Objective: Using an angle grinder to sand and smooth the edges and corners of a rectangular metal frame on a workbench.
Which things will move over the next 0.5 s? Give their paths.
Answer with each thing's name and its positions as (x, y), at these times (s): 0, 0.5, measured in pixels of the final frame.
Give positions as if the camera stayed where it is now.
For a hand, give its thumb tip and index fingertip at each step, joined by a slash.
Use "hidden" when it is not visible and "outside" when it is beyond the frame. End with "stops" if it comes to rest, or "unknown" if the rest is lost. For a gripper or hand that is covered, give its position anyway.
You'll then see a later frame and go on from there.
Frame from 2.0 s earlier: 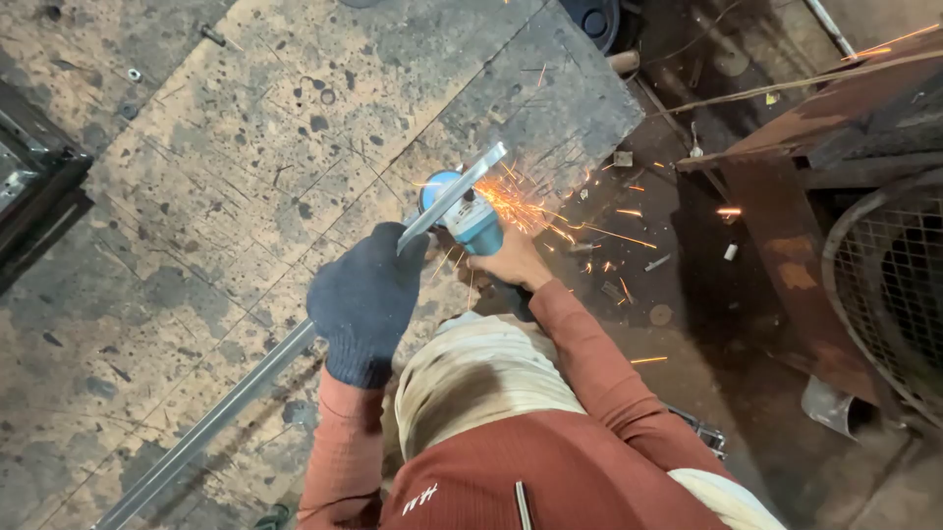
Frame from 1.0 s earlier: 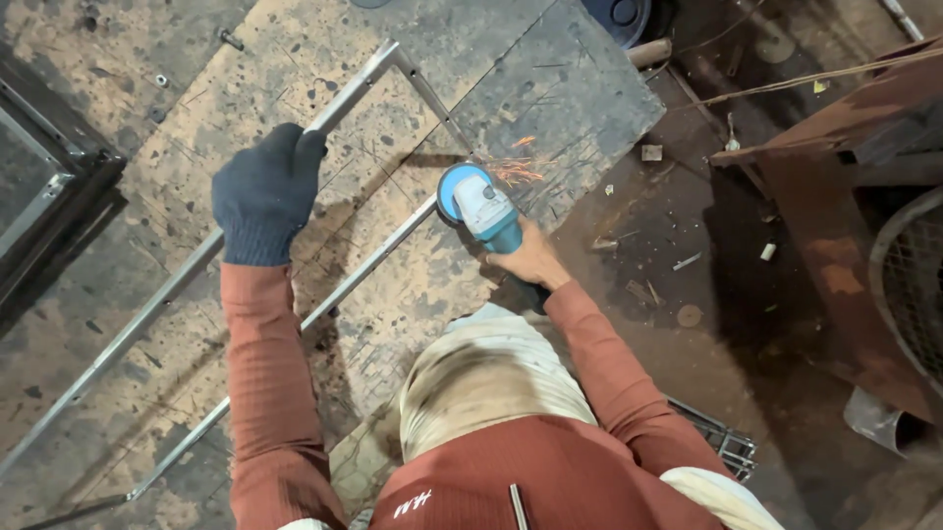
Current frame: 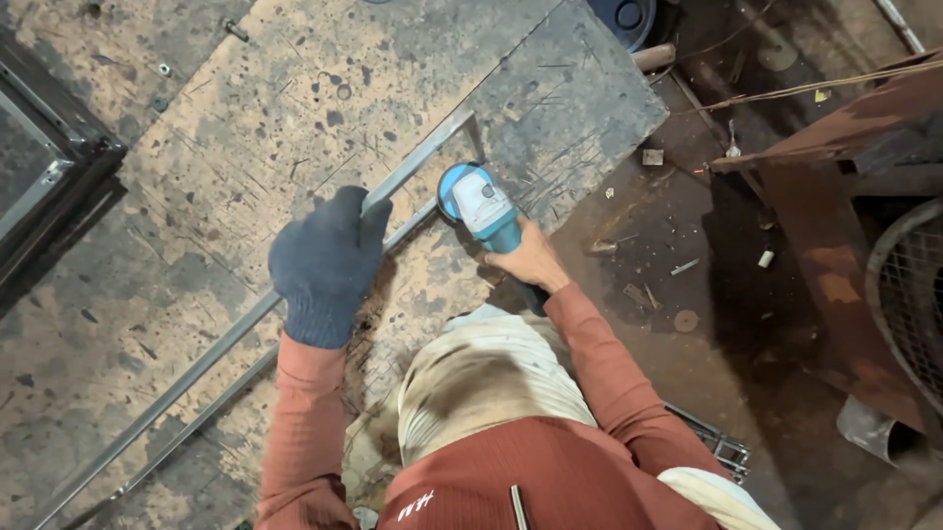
rectangular metal frame: (265, 336) (291, 334)
left hand: (385, 204)/(361, 207) (313, 326)/(289, 309)

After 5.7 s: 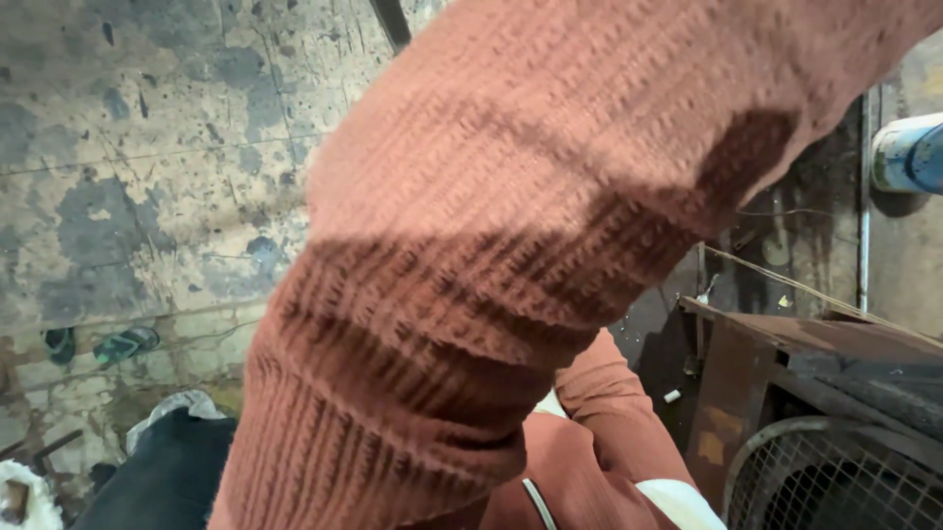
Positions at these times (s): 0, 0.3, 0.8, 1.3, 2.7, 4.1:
rectangular metal frame: hidden hidden hidden hidden (120, 182) (105, 244)
blue and silver angle grinder: hidden hidden (529, 222) (596, 260) (597, 287) (496, 294)
right hand: (513, 215)/(538, 189) (507, 211)/(535, 183) (509, 247)/(538, 216) (561, 272)/(584, 257) (561, 303)/(596, 290) (465, 324)/(494, 300)

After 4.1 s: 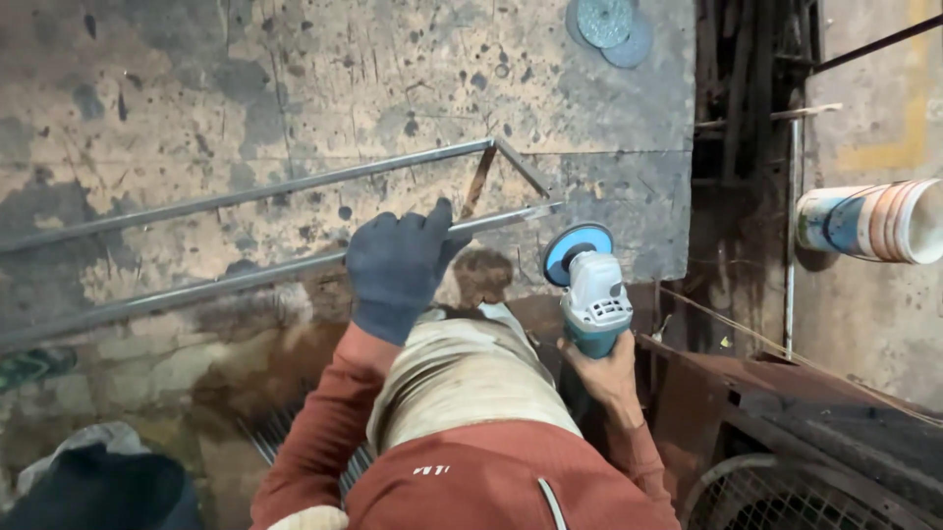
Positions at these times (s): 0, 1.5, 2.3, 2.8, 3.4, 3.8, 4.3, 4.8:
rectangular metal frame: (258, 236) (305, 210) (312, 204) (314, 205) (319, 201) (321, 204) stops
left hand: (470, 234)/(444, 208) (481, 229)/(466, 201) (489, 231)/(470, 203) (486, 229)/(473, 203) (485, 231)/(473, 205) (488, 232)/(478, 207) (490, 232)/(477, 210) (497, 236)/(479, 209)
right hand: (564, 339)/(586, 318) (552, 355)/(575, 319) (566, 354)/(583, 328) (566, 358)/(585, 328) (568, 360)/(593, 326) (568, 361)/(591, 331) (571, 363)/(598, 334) (562, 363)/(583, 331)

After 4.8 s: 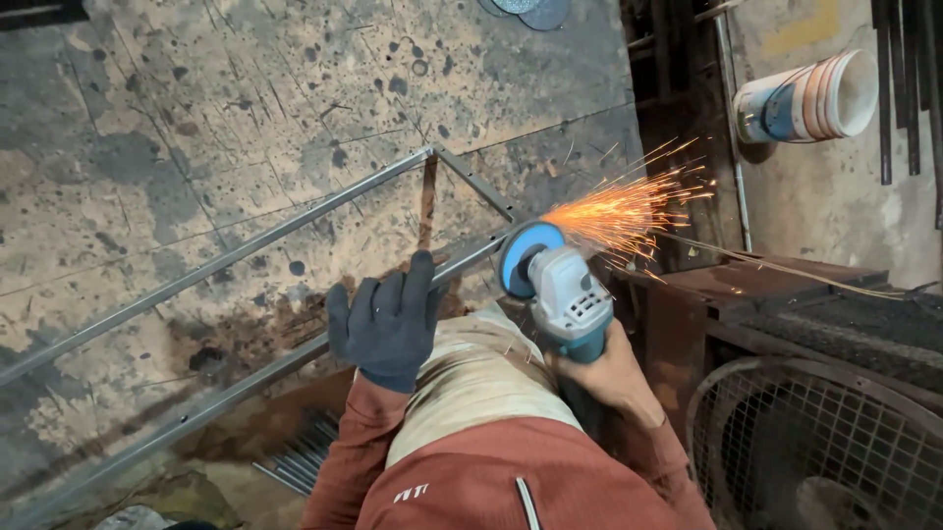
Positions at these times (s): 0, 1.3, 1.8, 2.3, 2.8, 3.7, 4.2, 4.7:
rectangular metal frame: (258, 309) (186, 342) (214, 310) (263, 280) (244, 291) (243, 310) stops
blue and silver angle grinder: (569, 306) (609, 250) (564, 178) (529, 196) stops
left hand: (446, 275)/(419, 255) (361, 222)/(332, 210) (396, 209)/(356, 207) (414, 187)/(370, 199) (418, 189)/(377, 197) stops
right hand: (549, 364)/(562, 324) (579, 294)/(580, 252) (561, 222)/(544, 186) (545, 231)/(510, 209) stops

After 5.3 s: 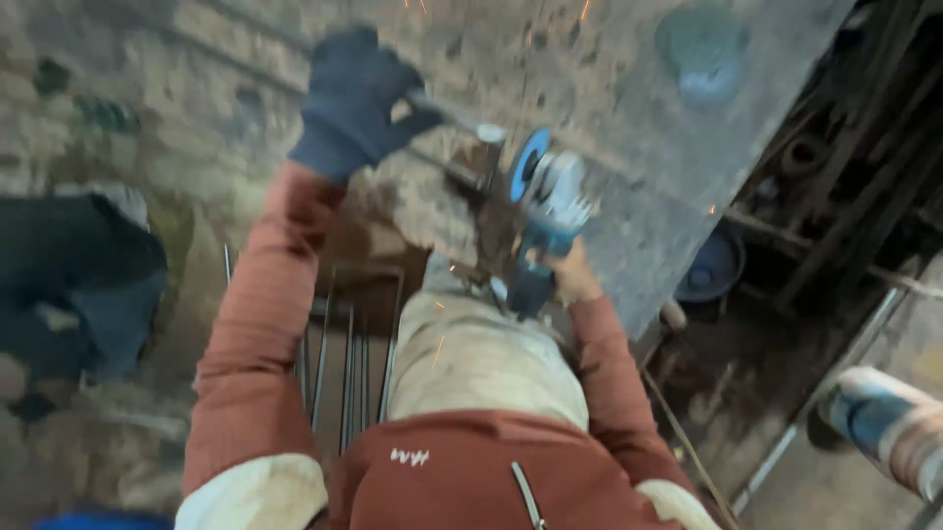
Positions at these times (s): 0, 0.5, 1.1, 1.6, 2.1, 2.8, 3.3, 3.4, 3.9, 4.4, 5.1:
rectangular metal frame: (287, 66) (323, 79) (362, 93) (311, 67) (275, 53) (253, 46) (255, 44) (255, 46) (251, 49) stops
blue and silver angle grinder: (548, 224) (590, 203) (541, 228) (531, 231) (530, 235) (527, 234) (535, 225) (534, 226) (538, 224) stops
right hand: (528, 259)/(527, 229) (565, 234)/(567, 197) (523, 265)/(519, 221) (519, 270)/(513, 219) (516, 272)/(509, 230) (514, 272)/(506, 229) (520, 260)/(519, 224) (517, 263)/(517, 224) (521, 258)/(521, 209) (517, 259)/(520, 218) (517, 253)/(525, 211)

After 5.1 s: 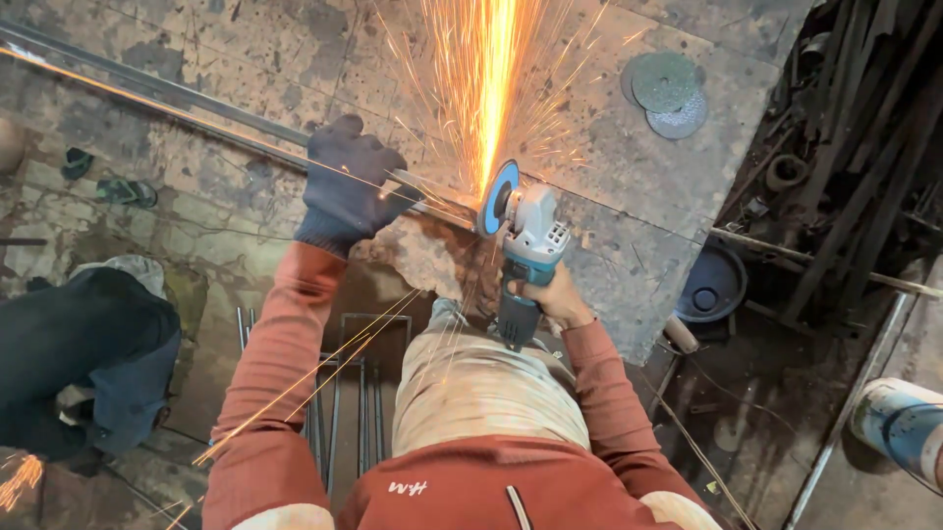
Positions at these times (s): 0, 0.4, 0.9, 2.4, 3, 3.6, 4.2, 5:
rectangular metal frame: (248, 132) (251, 129) (250, 131) (246, 129) (247, 119) (251, 125) (252, 119) (221, 105)
blue and silver angle grinder: (529, 255) (529, 255) (529, 256) (521, 258) (521, 255) (524, 254) (526, 249) (504, 261)
left hand: (422, 195)/(395, 175) (421, 191)/(396, 172) (420, 188)/(392, 173) (419, 184)/(396, 166) (420, 178)/(392, 161) (422, 184)/(396, 166) (422, 178)/(394, 162) (407, 169)/(380, 147)
right hand: (512, 289)/(515, 249) (511, 289)/(516, 246) (517, 282)/(519, 246) (510, 296)/(504, 255) (509, 291)/(505, 252) (515, 287)/(510, 250) (513, 278)/(514, 238) (488, 288)/(489, 260)

